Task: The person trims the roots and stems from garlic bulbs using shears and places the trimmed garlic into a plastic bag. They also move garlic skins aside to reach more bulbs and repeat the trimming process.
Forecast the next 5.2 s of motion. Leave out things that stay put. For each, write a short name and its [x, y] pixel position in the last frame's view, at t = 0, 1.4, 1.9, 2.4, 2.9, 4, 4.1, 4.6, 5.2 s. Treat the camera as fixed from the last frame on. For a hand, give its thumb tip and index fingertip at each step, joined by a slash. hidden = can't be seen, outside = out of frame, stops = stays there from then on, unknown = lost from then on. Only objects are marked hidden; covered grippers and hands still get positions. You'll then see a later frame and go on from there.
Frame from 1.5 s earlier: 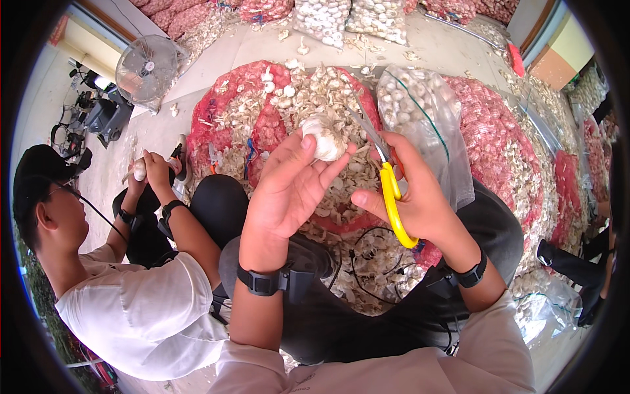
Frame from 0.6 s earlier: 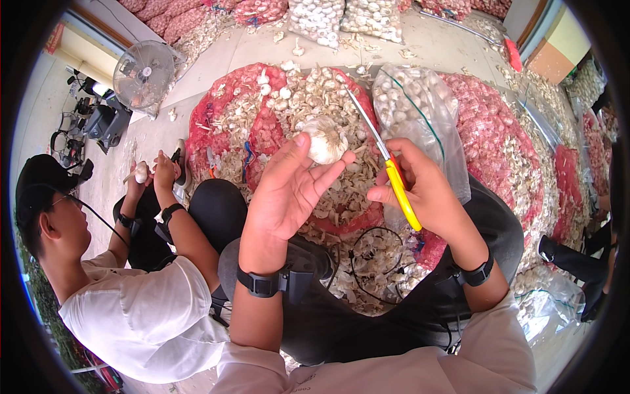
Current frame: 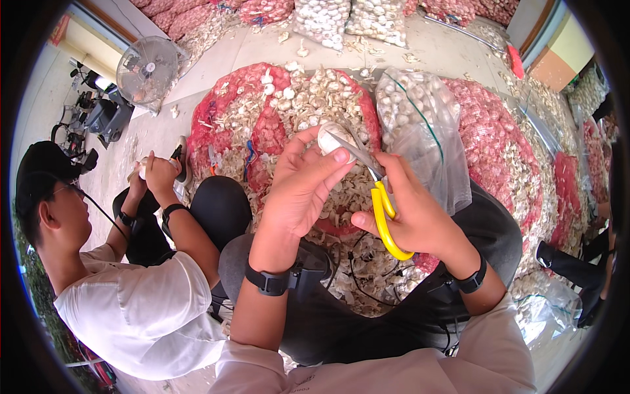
white garlic bulb: [335, 141] [330, 143] [347, 152] [326, 148] [302, 129] [350, 155] [353, 155] [347, 167] [352, 172]
yellow and orange handled shears: [379, 185] [386, 171] [383, 179] [372, 182] [359, 155] [381, 144] [385, 143] [380, 151] [379, 154]
left hand: [335, 150]/[331, 129] [335, 152]/[324, 132] [356, 173]/[336, 129] [340, 170]/[317, 129] [315, 145]/[294, 116] [358, 176]/[341, 133] [358, 176]/[345, 134] [344, 185]/[336, 144] [344, 184]/[340, 150]
right hand: [354, 223]/[376, 157] [364, 204]/[379, 167] [360, 201]/[378, 165] [346, 219]/[368, 173] [335, 188]/[358, 156] [360, 159]/[355, 148] [361, 161]/[358, 148] [355, 174]/[350, 154] [362, 174]/[355, 167]

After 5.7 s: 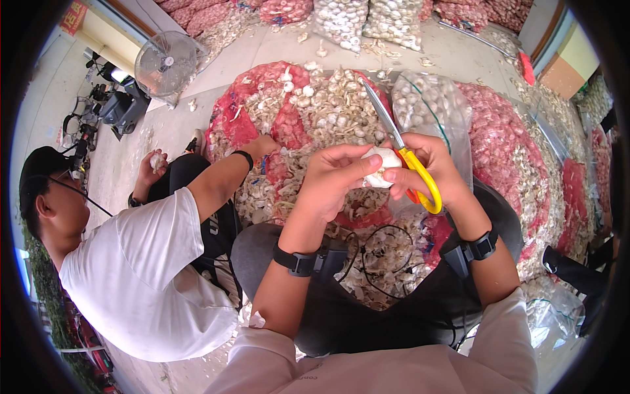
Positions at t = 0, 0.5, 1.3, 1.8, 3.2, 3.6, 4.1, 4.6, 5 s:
white garlic bulb: [382, 166] [415, 156] [400, 128] [416, 144] [385, 167] [390, 171] [387, 180] stops
yellow and orange handled shears: [405, 153] [434, 142] [420, 129] [439, 145] [415, 163] [416, 163] [415, 168] stops
left hand: [375, 158]/[374, 148] [393, 148]/[398, 149] [390, 177]/[379, 172] [406, 152]/[403, 156] [393, 188]/[394, 168] [388, 171]/[389, 154] [388, 196]/[388, 169] [387, 198]/[390, 170] [387, 192]/[392, 168]
right hand: [385, 173]/[381, 154] [426, 153]/[413, 139] [410, 122]/[406, 131] [425, 145]/[421, 137] [395, 173]/[392, 160] [398, 173]/[394, 159] [394, 179]/[395, 167] [394, 183]/[396, 174] [397, 179]/[397, 176]

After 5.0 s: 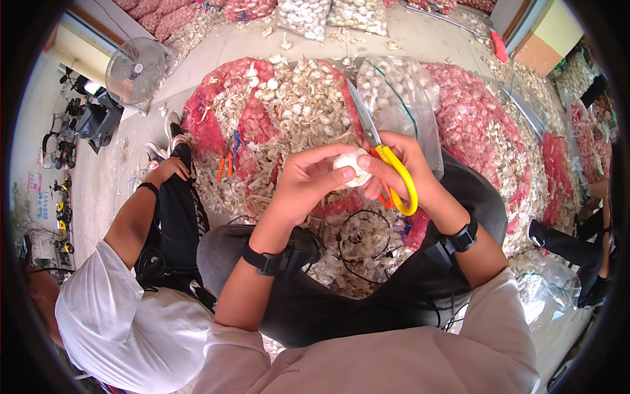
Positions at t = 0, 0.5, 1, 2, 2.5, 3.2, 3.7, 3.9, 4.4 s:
white garlic bulb: [352, 167] [372, 177] [388, 161] [315, 144] [341, 157] [330, 139] [323, 127] [327, 118] [318, 76]
yellow and orange handled shears: [381, 150] [395, 157] [410, 142] [367, 153] [390, 132] [381, 127] [352, 107] [357, 97] [354, 54]
left hand: [353, 176]/[357, 151] [369, 170]/[375, 158] [373, 159]/[378, 152] [296, 145]/[314, 132] [323, 158]/[334, 142] [310, 138]/[321, 122] [312, 123]/[308, 111] [312, 117]/[311, 110] [312, 89]/[304, 79]
right hand: [362, 162]/[363, 159] [378, 159]/[377, 160] [405, 133]/[399, 124] [348, 159]/[350, 160] [358, 144]/[368, 130] [362, 130]/[371, 127] [329, 108]/[336, 102] [336, 100]/[343, 93] [335, 59]/[342, 48]

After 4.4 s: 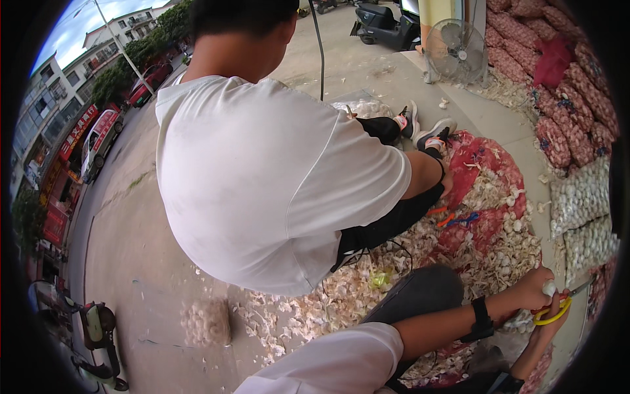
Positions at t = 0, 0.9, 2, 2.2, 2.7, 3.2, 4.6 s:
white garlic bulb: [548, 290] [545, 247] [553, 256] [551, 252] [545, 257] [548, 271] [558, 249]
yellow and orange handled shears: [562, 302] [565, 260] [579, 268] [576, 263] [573, 260] [575, 279] [555, 291]
left hand: [545, 300]/[549, 287] [550, 233]/[541, 240] [553, 240]/[554, 247] [554, 256]/[554, 252] [544, 269]/[554, 251] [542, 275]/[553, 260] [558, 251]/[561, 243]
right hand: [558, 292]/[564, 288] [547, 251]/[561, 250] [565, 254]/[575, 255] [561, 251]/[573, 252] [556, 253]/[567, 251] [567, 268]/[572, 269] [530, 302]/[563, 278]

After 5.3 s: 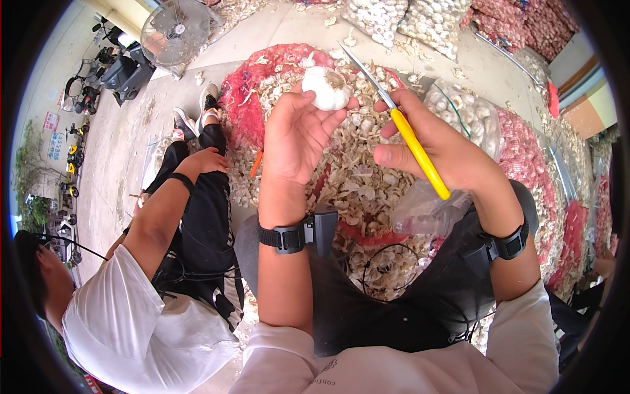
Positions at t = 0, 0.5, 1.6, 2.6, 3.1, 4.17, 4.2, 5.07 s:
white garlic bulb: [326, 88] [333, 87] [323, 80] [323, 87] [328, 84] [325, 76] [324, 76] [303, 72]
yellow and orange handled shears: [396, 114] [383, 127] [385, 126] [397, 108] [393, 124] [393, 120] [393, 120] [387, 120]
left hand: [305, 92]/[329, 73] [345, 107]/[325, 69] [312, 86]/[314, 69] [290, 83]/[326, 70] [299, 83]/[330, 71] [299, 83]/[312, 59] [300, 83]/[312, 59] [284, 88]/[286, 57]
right hand: [366, 162]/[390, 122] [356, 178]/[387, 104] [357, 184]/[389, 109] [382, 131]/[403, 108] [364, 172]/[400, 106] [364, 171]/[392, 97] stops

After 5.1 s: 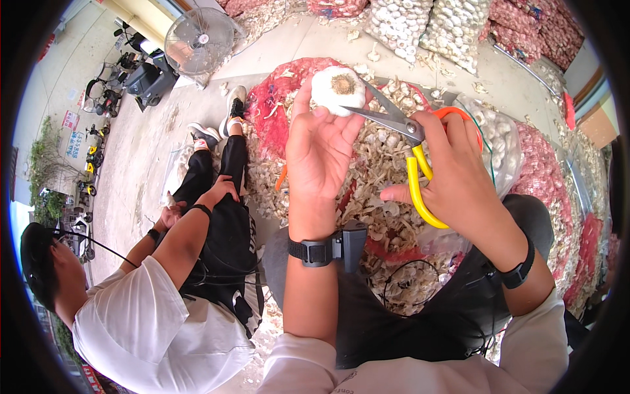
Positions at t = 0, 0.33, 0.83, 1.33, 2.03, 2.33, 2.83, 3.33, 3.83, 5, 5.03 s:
white garlic bulb: [338, 91] [330, 87] [333, 90] [344, 93] [349, 94] [358, 98] [365, 103] [472, 219] [456, 247] [489, 255] [489, 246]
yellow and orange handled shears: [417, 140] [415, 141] [413, 142] [413, 136] [416, 134] [424, 142] [481, 131] [527, 165] [500, 171] [566, 165] [566, 166]
clear plastic bag of garlic with green stripe: [492, 148] [492, 148] [492, 148] [492, 148] [492, 148] [492, 148] [492, 148] [492, 148] [492, 148] [503, 203] [502, 201]
left hand: [320, 105]/[320, 74] [310, 103]/[307, 71] [318, 105]/[313, 71] [324, 106]/[323, 74] [331, 106]/[329, 77] [337, 109]/[338, 78] [336, 112]/[350, 76] [465, 213]/[478, 186] [466, 251]/[459, 227] [491, 264]/[498, 244] [492, 257]/[498, 235]
right hand: [391, 189]/[421, 119] [392, 190]/[419, 119] [388, 191]/[418, 118] [388, 182]/[416, 110] [387, 175]/[413, 110] [397, 183]/[423, 121] [446, 152]/[461, 127] [510, 135]/[517, 129] [474, 194]/[500, 155] [556, 163]/[569, 140] [556, 163]/[570, 141]

